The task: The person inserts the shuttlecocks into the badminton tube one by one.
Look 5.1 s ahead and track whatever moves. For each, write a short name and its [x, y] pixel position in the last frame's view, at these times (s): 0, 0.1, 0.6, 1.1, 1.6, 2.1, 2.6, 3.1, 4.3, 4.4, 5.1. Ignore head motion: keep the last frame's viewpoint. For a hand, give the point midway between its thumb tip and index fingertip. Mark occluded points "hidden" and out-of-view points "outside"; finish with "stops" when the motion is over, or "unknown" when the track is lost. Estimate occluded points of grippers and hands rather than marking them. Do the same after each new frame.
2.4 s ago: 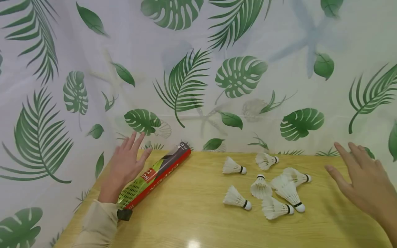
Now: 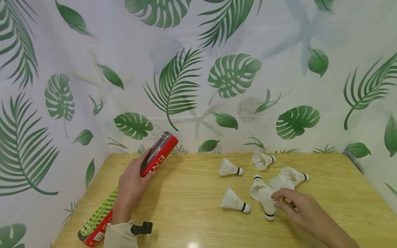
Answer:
red and black shuttlecock tube: [129, 189] [130, 187] [136, 179] [136, 177] [141, 175] [150, 177] [158, 179] [166, 181] [174, 189] stops
white feather shuttlecock: [268, 205] [267, 200] [271, 196] [273, 193] [268, 176] [265, 161] [262, 152] [266, 147] [244, 148] [241, 148] [230, 150]
left hand: [163, 158] [162, 156] [166, 151] [169, 149] [175, 147] [183, 152] [196, 159] [202, 158] [209, 165] stops
right hand: [272, 195] [273, 195] [276, 188] [278, 182] [278, 166] [276, 156] [275, 147] [280, 144] [262, 150] [257, 152] [240, 158]

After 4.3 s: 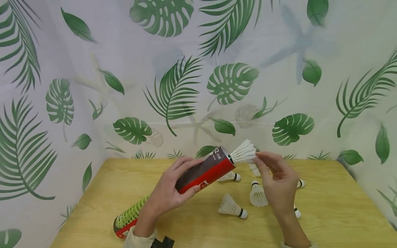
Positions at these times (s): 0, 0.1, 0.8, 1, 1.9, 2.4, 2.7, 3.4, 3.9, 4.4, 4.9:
red and black shuttlecock tube: [175, 192] [175, 192] [175, 192] [175, 192] [166, 190] [165, 191] [165, 191] [166, 191] [166, 192] [170, 192] [175, 194]
white feather shuttlecock: [242, 153] [239, 153] [228, 155] [228, 155] hidden hidden hidden hidden hidden hidden hidden
white feather shuttlecock: [258, 194] [258, 194] [258, 194] [258, 194] [258, 194] [256, 191] [255, 192] [259, 178] [266, 166] [268, 158] [260, 154]
left hand: [208, 169] [208, 170] [209, 171] [209, 172] [201, 166] [200, 165] [199, 165] [201, 166] [201, 166] [204, 169] [210, 172]
right hand: [259, 155] [255, 157] [238, 163] [238, 164] [256, 171] [255, 184] [258, 184] [266, 170] [277, 161] [282, 155] [275, 156]

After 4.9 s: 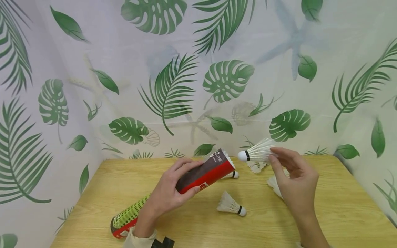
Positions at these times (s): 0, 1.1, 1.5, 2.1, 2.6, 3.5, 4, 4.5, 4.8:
red and black shuttlecock tube: [173, 194] [176, 195] [176, 195] [177, 195] [176, 195] [148, 193] stops
white feather shuttlecock: [256, 152] [238, 159] [236, 159] [233, 158] hidden hidden hidden hidden hidden
white feather shuttlecock: [231, 205] [231, 205] [231, 205] [231, 205] [231, 205] [231, 205] [235, 208] [245, 201] [249, 190]
left hand: [208, 171] [212, 173] [212, 173] [213, 175] [213, 175] [186, 162] stops
right hand: [272, 153] [249, 160] [245, 162] [241, 164] [238, 163] [230, 190] [233, 197] [243, 185] [249, 177]

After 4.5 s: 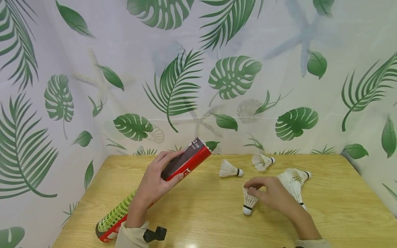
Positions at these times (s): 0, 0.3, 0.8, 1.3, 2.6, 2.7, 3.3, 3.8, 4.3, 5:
red and black shuttlecock tube: [154, 190] [154, 190] [159, 190] [164, 191] [175, 192] [175, 192] [179, 194] [180, 194] [180, 193] [180, 189]
white feather shuttlecock: [249, 200] [254, 189] [256, 174] [259, 166] [260, 156] [258, 156] [246, 158] [241, 160] [238, 158] hidden
left hand: [191, 160] [192, 160] [197, 162] [202, 164] [212, 170] [213, 170] [217, 172] [218, 173] [218, 173] [216, 170]
right hand: [248, 183] [255, 175] [263, 164] [270, 158] [273, 152] [271, 153] [257, 157] [250, 161] [245, 162] [245, 159]

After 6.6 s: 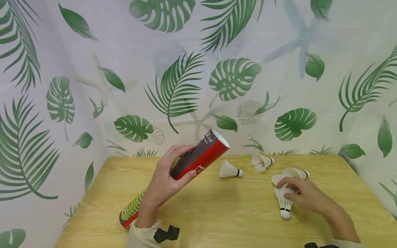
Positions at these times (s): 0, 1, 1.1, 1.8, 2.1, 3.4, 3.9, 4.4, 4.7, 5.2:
red and black shuttlecock tube: [174, 180] [175, 180] [175, 180] [177, 182] [179, 182] [183, 184] stops
white feather shuttlecock: [284, 203] [262, 175] [262, 170] [266, 147] [269, 144] [246, 149] [243, 149] [238, 148] stops
left hand: [202, 156] [204, 157] [203, 157] [207, 159] [209, 159] [215, 163] stops
right hand: [278, 186] [268, 166] [269, 163] [281, 146] [283, 144] [255, 150] [251, 152] [246, 153] stops

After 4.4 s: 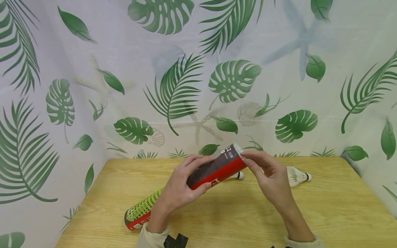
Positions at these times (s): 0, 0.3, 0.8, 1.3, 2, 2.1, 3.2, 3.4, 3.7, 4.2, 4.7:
red and black shuttlecock tube: [185, 187] [185, 187] [184, 186] [181, 185] [174, 184] [174, 184] [176, 182] stops
white feather shuttlecock: [276, 182] [276, 182] [276, 182] [276, 182] [277, 181] [276, 182] [273, 173] [272, 167] [275, 157] [275, 144] [261, 135]
left hand: [218, 167] [217, 168] [215, 166] [211, 164] [205, 160] [204, 160] [203, 159] [203, 159] [202, 159] [203, 159] [205, 160]
right hand: [246, 156] [245, 156] [247, 154] [277, 152] [277, 167] [276, 169] [277, 166] [282, 161] [286, 153] [288, 145] [276, 138]

